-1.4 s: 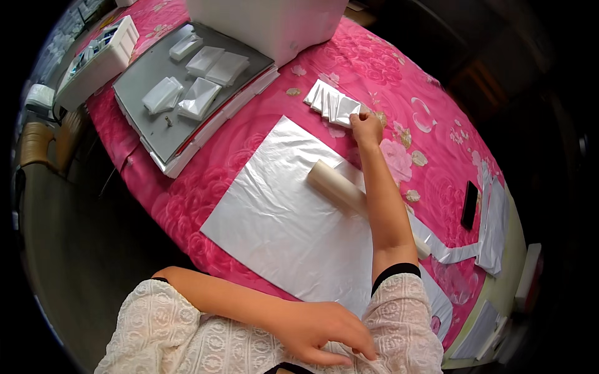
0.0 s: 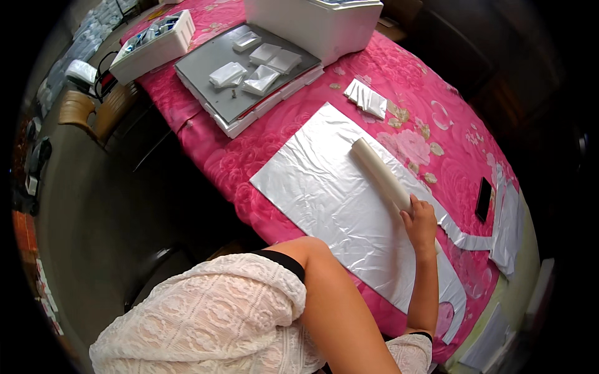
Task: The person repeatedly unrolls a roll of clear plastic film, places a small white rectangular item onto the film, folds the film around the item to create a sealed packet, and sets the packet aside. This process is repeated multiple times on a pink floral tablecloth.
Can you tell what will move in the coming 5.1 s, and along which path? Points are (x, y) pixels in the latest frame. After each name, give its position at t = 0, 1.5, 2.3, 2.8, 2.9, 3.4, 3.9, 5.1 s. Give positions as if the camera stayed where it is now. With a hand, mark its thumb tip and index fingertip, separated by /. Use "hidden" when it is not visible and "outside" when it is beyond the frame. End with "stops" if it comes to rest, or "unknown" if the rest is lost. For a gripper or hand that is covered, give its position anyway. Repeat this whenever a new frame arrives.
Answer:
white plastic tube: (387, 180) (400, 254) (391, 259) (391, 260) (390, 260) (396, 260) (394, 263) (285, 167)
thin translucent plastic apron: (342, 206) (388, 234) (367, 216) (366, 215) (363, 214) (347, 198) (355, 202) (292, 161)
left hand: outside (396, 265)/(397, 261) (371, 222)/(392, 214) (382, 258)/(400, 236) (381, 259)/(398, 236) (383, 258)/(399, 238) (381, 263)/(404, 237) (254, 222)/(246, 191)
right hand: (402, 213)/(413, 193) (378, 279)/(388, 272) (355, 299)/(364, 306) (412, 240)/(405, 249) (428, 216)/(418, 220) (316, 156)/(337, 145) (392, 275)/(406, 254) (289, 136)/(312, 114)

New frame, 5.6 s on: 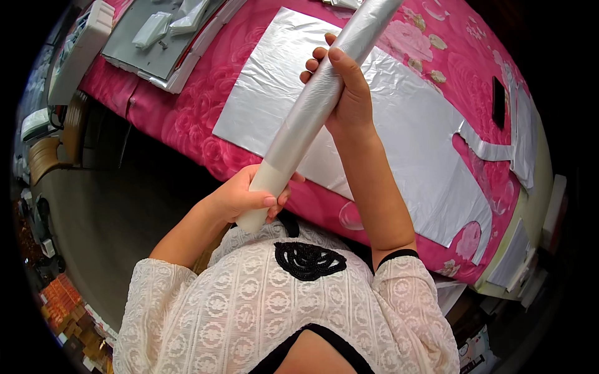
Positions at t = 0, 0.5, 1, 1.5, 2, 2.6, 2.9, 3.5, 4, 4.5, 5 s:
white plastic tube: (316, 101) (320, 152) (303, 174) (264, 204) (355, 162) (361, 157) (368, 160) (371, 170) (403, 83) (398, 93) (398, 93)
thin translucent plastic apron: (323, 89) (338, 137) (331, 150) (386, 131) (365, 130) (368, 126) (369, 123) (360, 137) (353, 142) (347, 172) (366, 126)
left hand: (273, 202)/(301, 179) (295, 188)/(292, 194) (278, 216)/(281, 218) (226, 235)/(235, 234) (336, 160)/(356, 134) unknown
right hand: (334, 49)/(329, 37) (349, 99)/(353, 95) (380, 107)/(378, 111) (446, 101)/(443, 102) (405, 83)/(403, 84) (400, 117)/(426, 93) (370, 176)/(376, 149) (379, 181)/(379, 157) (404, 96)/(404, 73) (358, 173)/(355, 156) (372, 146)/(368, 152)

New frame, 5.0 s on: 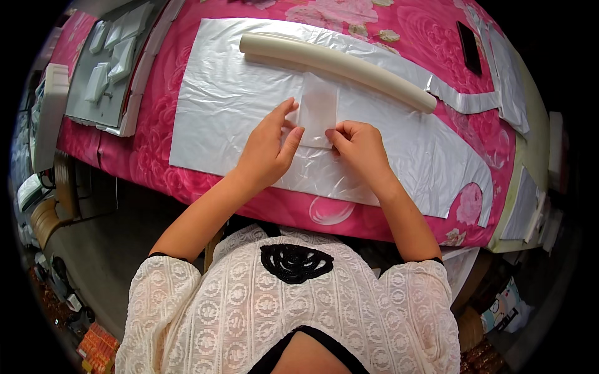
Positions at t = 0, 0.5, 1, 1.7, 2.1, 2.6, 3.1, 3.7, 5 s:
white plastic tube: (343, 65) (343, 65) (343, 65) (343, 65) (343, 65) (343, 65) (343, 65) (343, 65) (403, 165)
thin translucent plastic apron: (317, 112) (320, 113) (322, 144) (314, 128) (321, 131) (321, 112) (239, 215) outside outside
thin translucent plastic apron: (271, 108) (271, 108) (271, 108) (271, 108) (271, 108) (271, 108) (271, 108) (271, 108) (400, 145)
left hand: (302, 133)/(294, 103) (317, 166)/(316, 124) (303, 172)/(307, 157) (301, 136)/(291, 108) (336, 167)/(321, 109) (280, 183)/(280, 163) (240, 222)/(241, 215) (243, 188)/(242, 164) (399, 205)/(419, 164)
right hand: (330, 131)/(329, 138) (328, 134)/(322, 110) (339, 143)/(324, 132) (331, 130)/(337, 148) (329, 131)/(335, 146) (294, 132)/(297, 95) (233, 210)/(224, 195) (321, 2)/(341, 2) (468, 178)/(471, 179)

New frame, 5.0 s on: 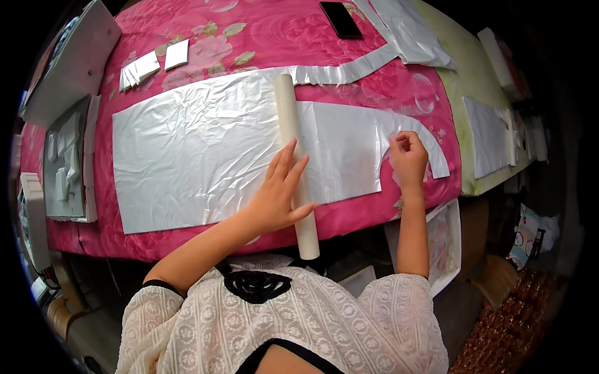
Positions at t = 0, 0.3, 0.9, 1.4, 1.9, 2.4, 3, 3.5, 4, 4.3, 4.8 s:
white plastic tube: (295, 164) (293, 160) (298, 165) (295, 167) (295, 166) (295, 166) (291, 167) (181, 188) (136, 194) (137, 186) (170, 173)
thin translucent plastic apron: (257, 150) (236, 158) (223, 152) (234, 145) (240, 136) (208, 150) (177, 159) (137, 182) (130, 184) (128, 172) (157, 160)
left hand: (312, 201)/(308, 155) (250, 168)/(254, 167) (216, 165)/(223, 135) (284, 176)/(279, 140) (282, 178)/(278, 142) (285, 173)/(280, 141) (236, 191)/(224, 145) (133, 256)/(133, 232) (163, 258)/(142, 241) (142, 263)/(163, 237) (152, 254)/(190, 237)
right hand: (392, 141)/(396, 140) (264, 227)/(266, 206) (294, 235)/(316, 230) (290, 132)/(299, 143) (395, 61)/(392, 54) (144, 175)/(145, 152) (291, 177)/(282, 146) (190, 198)/(170, 178) (114, 183)/(101, 152) (105, 154)/(116, 134) (147, 134)/(158, 118)

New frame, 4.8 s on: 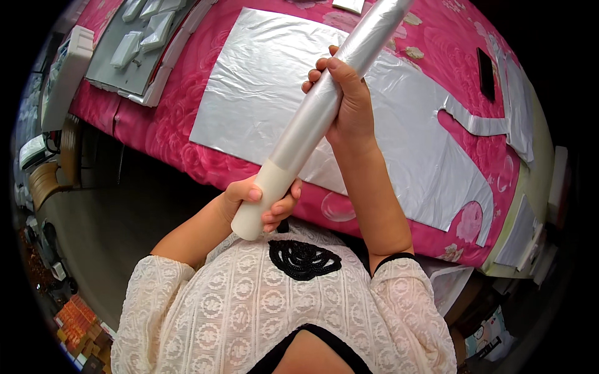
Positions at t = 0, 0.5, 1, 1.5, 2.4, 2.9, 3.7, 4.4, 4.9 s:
white plastic tube: (316, 112) (302, 145) (284, 171) (274, 182) (337, 138) (337, 142) (345, 132) (371, 71) (371, 71)
thin translucent plastic apron: (326, 93) (319, 126) (314, 142) (337, 129) (352, 112) (349, 114) (340, 115) (331, 150) (327, 174)
left hand: (251, 192)/(303, 191) (274, 175)/(288, 185) (265, 212)/(269, 207) (245, 221)/(254, 217) (308, 202)/(332, 168) (311, 220)/(332, 172) (322, 230)/(338, 190) (302, 216)/(312, 207) (310, 172)/(332, 153)
right hand: (333, 59)/(332, 48) (337, 81)/(341, 80) (366, 84)/(363, 89) (395, 78)/(396, 83) (385, 66)/(386, 70) (346, 159)/(348, 129) (355, 149)/(352, 122) (345, 183)/(327, 162) (346, 168)/(341, 155)

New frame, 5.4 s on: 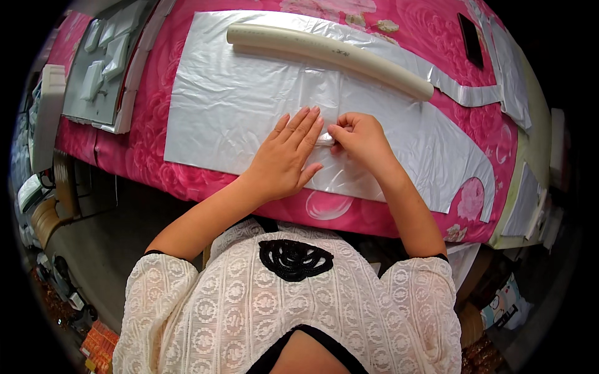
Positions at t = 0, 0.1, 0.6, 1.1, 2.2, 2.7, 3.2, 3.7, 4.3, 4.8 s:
white plastic tube: (335, 53) (335, 53) (335, 53) (335, 53) (335, 53) (335, 53) (335, 53) (335, 53) (335, 53) (353, 101)
thin translucent plastic apron: (319, 108) (320, 108) (324, 113) (317, 167) (324, 124) (321, 131) (284, 147) (230, 196) outside outside
left hand: (317, 164)/(321, 118) (317, 171)/(317, 124) (302, 145)/(313, 130) (297, 200)/(311, 163) (336, 157)/(322, 103) (340, 163)/(318, 100) (250, 210)/(257, 208) (235, 201)/(235, 188) (235, 186)/(236, 164) (306, 180)/(313, 140)
right hand: (331, 128)/(332, 132) (330, 129)/(332, 132) (342, 125)/(330, 103) (333, 166)/(320, 157) (327, 123)/(336, 143) (334, 145)/(347, 135) (256, 155)/(264, 113) (250, 186)/(251, 179) outside (377, 155)/(393, 125)

